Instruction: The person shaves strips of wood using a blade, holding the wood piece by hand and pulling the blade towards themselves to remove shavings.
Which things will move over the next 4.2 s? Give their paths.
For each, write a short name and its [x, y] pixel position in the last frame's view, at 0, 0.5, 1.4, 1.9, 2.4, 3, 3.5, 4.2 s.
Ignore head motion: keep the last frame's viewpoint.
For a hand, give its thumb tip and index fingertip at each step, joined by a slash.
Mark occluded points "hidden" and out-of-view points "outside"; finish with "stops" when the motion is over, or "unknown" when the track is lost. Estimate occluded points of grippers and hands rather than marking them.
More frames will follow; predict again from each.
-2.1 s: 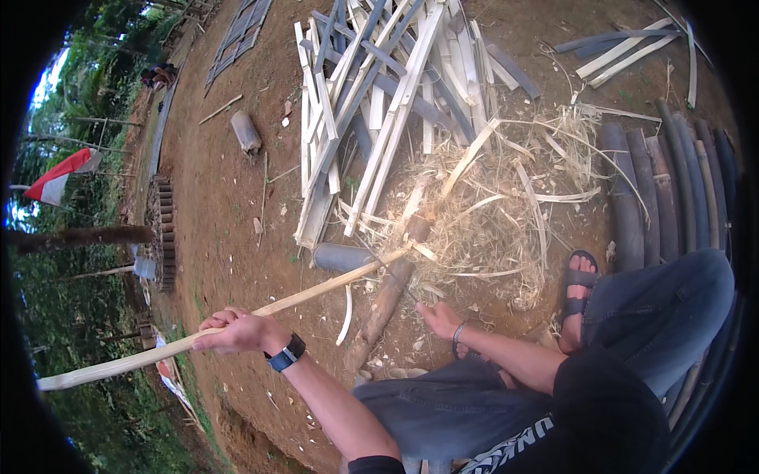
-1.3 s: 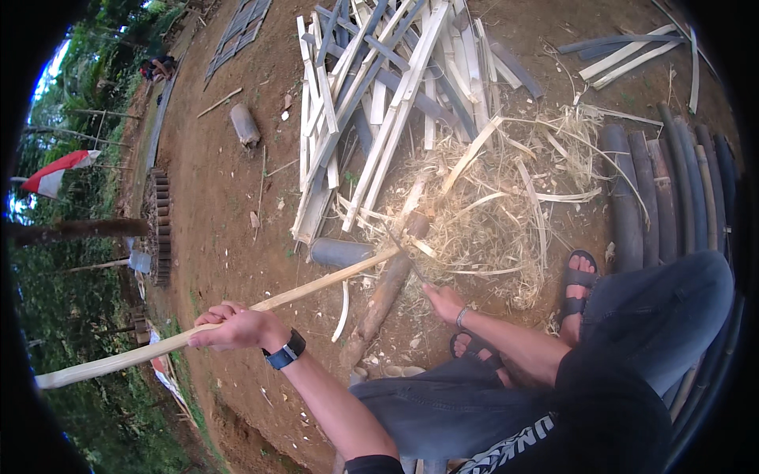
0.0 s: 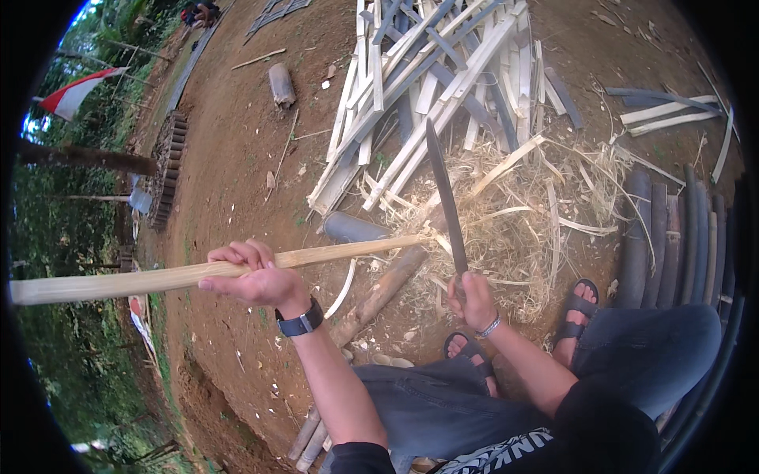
long pale bamboo strip: [282, 260] [213, 237] [228, 223] [232, 218] [235, 218] [233, 217] [202, 267] [258, 308]
machete: [451, 213] [456, 199] [444, 185] [431, 195] [453, 177] [481, 187] [452, 208] [432, 268]
left hand: [198, 282]/[238, 261] [211, 249]/[260, 228] [228, 242]/[275, 222] [235, 236]/[281, 211] [234, 233]/[278, 213] [234, 229]/[277, 211] [206, 276]/[245, 260] [196, 329]/[222, 312]
right hand: [463, 269]/[450, 297] [467, 254]/[457, 285] [476, 234]/[466, 270] [467, 236]/[459, 273] [483, 230]/[473, 268] [487, 250]/[475, 286] [478, 264]/[493, 270] [453, 309]/[471, 320]

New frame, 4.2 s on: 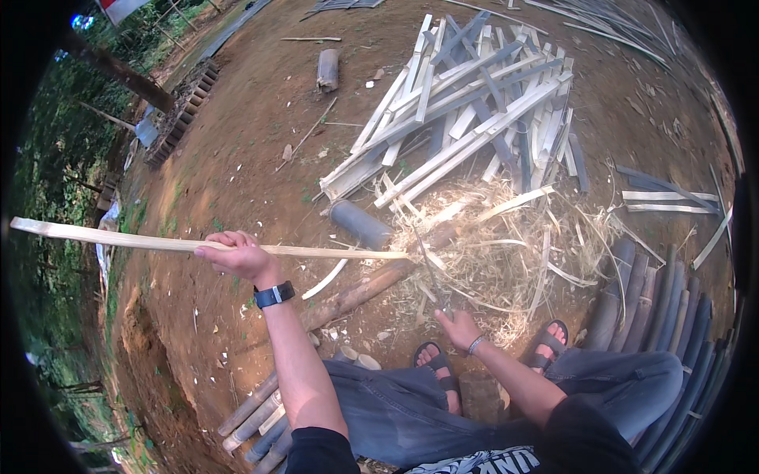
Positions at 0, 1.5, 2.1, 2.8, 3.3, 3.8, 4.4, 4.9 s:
long pale bamboo strip: [268, 250] [283, 240] [279, 246] [290, 246] [305, 236] [256, 147] [274, 201] [281, 204]
machete: [428, 273] [483, 279] [488, 259] [455, 266] [448, 265] [451, 267] [439, 265] [444, 228]
left hand: [193, 250]/[227, 243] [209, 238]/[242, 238] [205, 242]/[237, 245] [216, 232]/[246, 246] [222, 227]/[261, 227] [258, 156]/[288, 157] [248, 212]/[299, 206] [265, 212]/[308, 210]
right hand: [438, 315]/[450, 331] [482, 320]/[486, 323] [478, 305]/[484, 307] [455, 295]/[464, 301] [461, 301]/[473, 304] [460, 303]/[458, 311] [452, 296]/[448, 317] [462, 265]/[447, 291]

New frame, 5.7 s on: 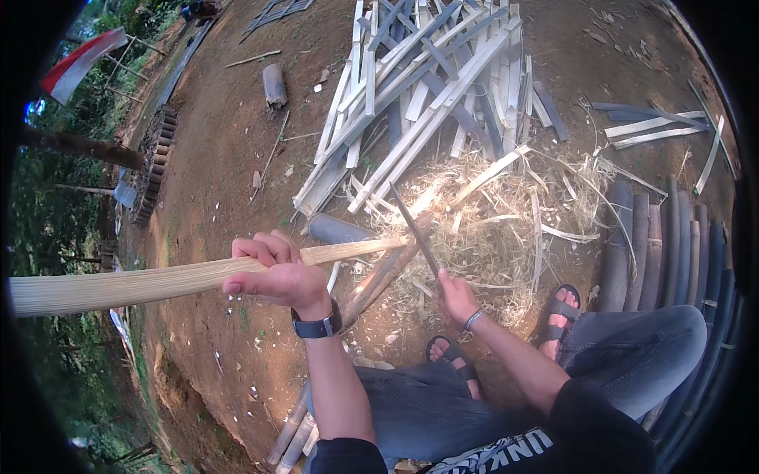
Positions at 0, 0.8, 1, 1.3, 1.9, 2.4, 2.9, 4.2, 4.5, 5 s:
long pale bamboo strip: [237, 271] [241, 257] [238, 242] [229, 243] [269, 230] [281, 232] [281, 231] [233, 248] [232, 254] [253, 264]
machete: [422, 244] [422, 247] [425, 255] [438, 226] [423, 257] [424, 240] [425, 230] [432, 244] [452, 223] [433, 238]
left hand: [214, 286]/[262, 262] [218, 273]/[267, 253] [213, 256]/[264, 239] [197, 256]/[243, 244] [181, 233]/[222, 234] [185, 243]/[228, 242] [187, 238]/[232, 236] [191, 269]/[242, 250] [199, 267]/[249, 248] [218, 288]/[267, 260]
right hand: [443, 267]/[442, 294] [443, 284]/[446, 311] [447, 287]/[449, 312] [451, 270]/[458, 296] [445, 285]/[449, 312] [444, 265]/[446, 294] [440, 272]/[447, 300] [449, 279]/[457, 305] [457, 266]/[469, 289] [442, 283]/[441, 311]

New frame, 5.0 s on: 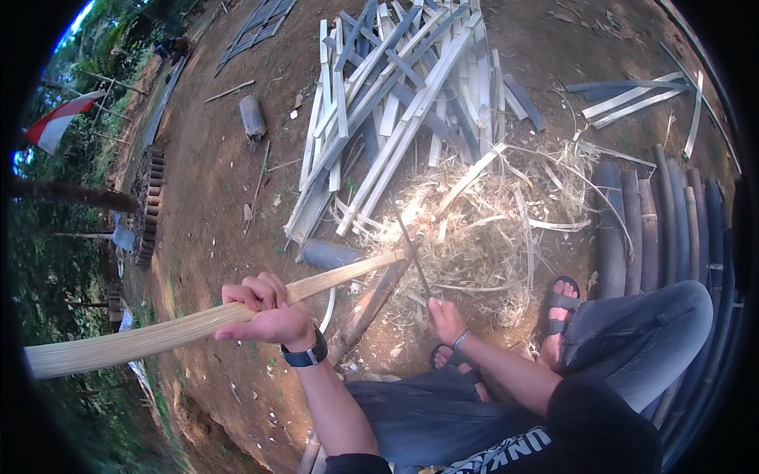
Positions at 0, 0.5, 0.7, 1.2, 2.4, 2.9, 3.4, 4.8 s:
long pale bamboo strip: [237, 314] [236, 332] [238, 330] [237, 331] [276, 319] [277, 321] [267, 308] [177, 315]
machete: [414, 256] [413, 268] [409, 253] [418, 270] [375, 278] [401, 265] [410, 276] [398, 282]
left hand: [210, 338]/[250, 308] [212, 354]/[247, 323] [211, 349]/[248, 322] [203, 352]/[238, 327] [203, 369]/[238, 340] [204, 370]/[240, 342] [192, 344]/[226, 325] [179, 304]/[215, 299]
right hand: [429, 298]/[433, 325] [436, 291]/[446, 317] [434, 291]/[447, 318] [427, 302]/[448, 322] [405, 305]/[415, 331] [412, 299]/[423, 326] [420, 302]/[429, 329] [413, 305]/[421, 326]

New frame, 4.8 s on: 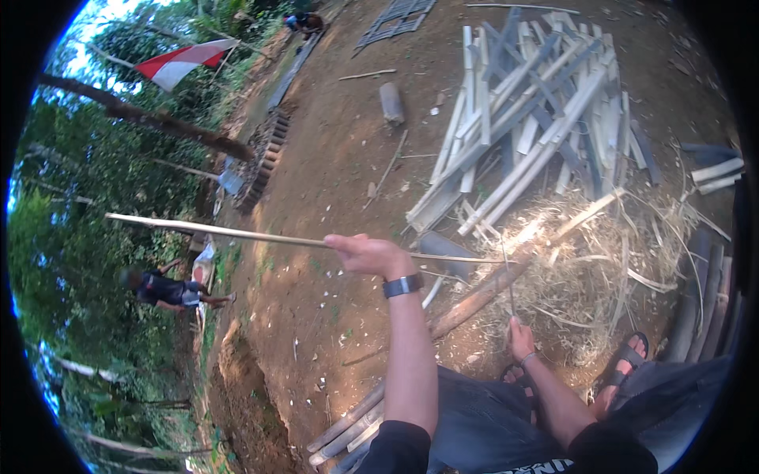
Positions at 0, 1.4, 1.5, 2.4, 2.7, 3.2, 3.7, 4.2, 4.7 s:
long pale bamboo strip: [318, 243] [350, 245] [363, 258] [386, 276] [323, 290] [324, 269] [346, 278] [349, 265] [322, 279]
machete: [511, 290] [483, 268] [490, 275] [535, 282] [522, 289] [538, 291] [538, 291] [539, 281] [528, 273]
left hand: [327, 234]/[362, 242] [361, 264]/[406, 253] [353, 266]/[398, 256] [345, 301]/[399, 280] [367, 283]/[398, 290] [369, 262]/[392, 278] [357, 263]/[380, 277] [350, 251]/[376, 264] [279, 293]/[313, 261]
right hand: [515, 317]/[512, 339] [508, 309]/[505, 338] [514, 315]/[513, 342] [533, 310]/[530, 337] [531, 319]/[544, 326] [226, 102]/[266, 63] [269, 124]/[285, 107] [551, 325]/[566, 304] [530, 304]/[540, 313]

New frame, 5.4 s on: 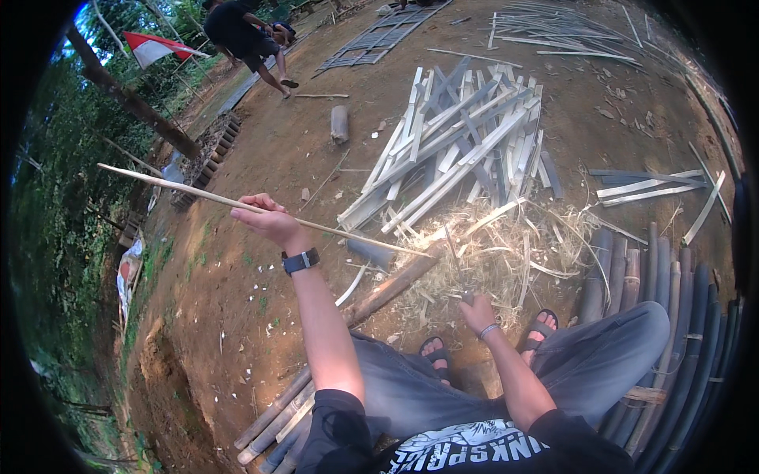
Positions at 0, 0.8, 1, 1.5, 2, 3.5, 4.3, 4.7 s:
long pale bamboo strip: [263, 212] [298, 235] [300, 236] [313, 234] [321, 230] [326, 231] [308, 239] [307, 239]
machete: [457, 263] [362, 254] [397, 262] [404, 256] [376, 256] [412, 268] [406, 260] [399, 263]
left hand: [234, 209]/[261, 202] [239, 232]/[267, 232] [238, 235]/[267, 238] [243, 231]/[273, 237] [246, 220]/[278, 226] [249, 230]/[283, 227] [238, 238]/[271, 237] [238, 233]/[252, 214]
right hand: [460, 303]/[468, 309] [378, 295]/[385, 316] [402, 293]/[404, 319] [409, 287]/[409, 318] [390, 295]/[396, 324] [416, 294]/[415, 323] [404, 296]/[409, 322] [403, 294]/[410, 318]

